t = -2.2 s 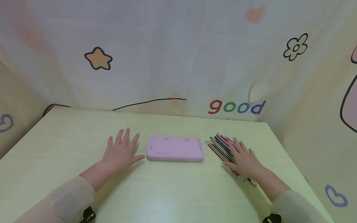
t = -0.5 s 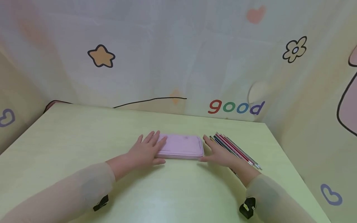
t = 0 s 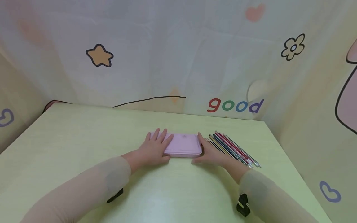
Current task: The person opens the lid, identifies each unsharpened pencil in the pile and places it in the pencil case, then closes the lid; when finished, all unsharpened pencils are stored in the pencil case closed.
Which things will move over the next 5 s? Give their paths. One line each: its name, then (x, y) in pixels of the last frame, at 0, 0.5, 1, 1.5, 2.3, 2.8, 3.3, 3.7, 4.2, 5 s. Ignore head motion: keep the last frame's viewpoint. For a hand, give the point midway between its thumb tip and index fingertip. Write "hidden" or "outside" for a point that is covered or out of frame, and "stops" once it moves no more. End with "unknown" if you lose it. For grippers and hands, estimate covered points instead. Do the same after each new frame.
left hand: (174, 143) (176, 145) (176, 144) (176, 144) (176, 144) (176, 145) (175, 145) (176, 145) (176, 146) (156, 143)

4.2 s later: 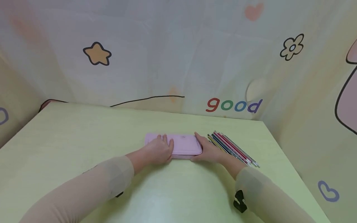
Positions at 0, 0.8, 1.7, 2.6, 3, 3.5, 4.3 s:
pink pencil case with hinged lid: (174, 145) (174, 145) (173, 141) (174, 136) stops
left hand: (175, 146) (154, 143) (153, 126) (151, 118) (151, 120) (156, 124) (157, 142)

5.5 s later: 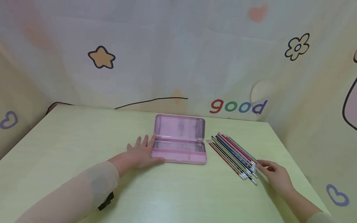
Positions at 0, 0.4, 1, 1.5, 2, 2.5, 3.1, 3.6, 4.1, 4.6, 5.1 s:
red unsharpened pencil: hidden hidden (240, 151) (241, 151) (247, 151) (232, 142) (206, 143) (194, 143) (187, 143) (183, 143) (180, 144)
right hand: (253, 161) (254, 164) (251, 166) (254, 165) (260, 157) (251, 150) (229, 145) (218, 141) (211, 140) (208, 140) (205, 139)

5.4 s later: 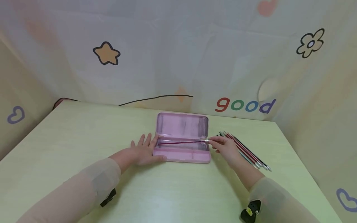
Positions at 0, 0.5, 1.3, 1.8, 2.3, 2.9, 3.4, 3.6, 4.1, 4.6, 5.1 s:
right hand: (208, 138) (206, 140) (207, 144) (209, 144) (217, 144) (234, 147) (245, 152) (249, 153) (255, 157) (256, 161) (259, 166)

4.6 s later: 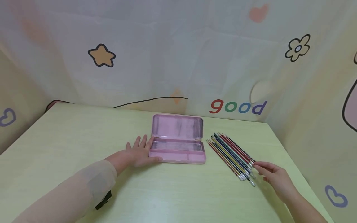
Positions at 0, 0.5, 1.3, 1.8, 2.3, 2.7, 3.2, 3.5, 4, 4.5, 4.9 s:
light blue striped unsharpened pencil: (234, 151) (234, 151) (234, 151) (233, 150) (238, 147) (239, 143) (229, 139) (220, 138) (205, 139) (189, 142) (181, 144)
right hand: (250, 160) (252, 165) (249, 163) (246, 165) (253, 159) (256, 152) (249, 148) (241, 145) (228, 142) (214, 140) (206, 140)

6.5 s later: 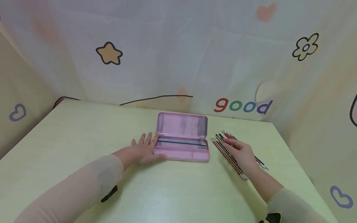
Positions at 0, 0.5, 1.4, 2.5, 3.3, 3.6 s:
black patterned unsharpened pencil: hidden (238, 151) (238, 151) (247, 150) (234, 146) (224, 146)
right hand: (222, 139) (246, 149) (251, 165) (258, 157) (255, 153) (246, 150)

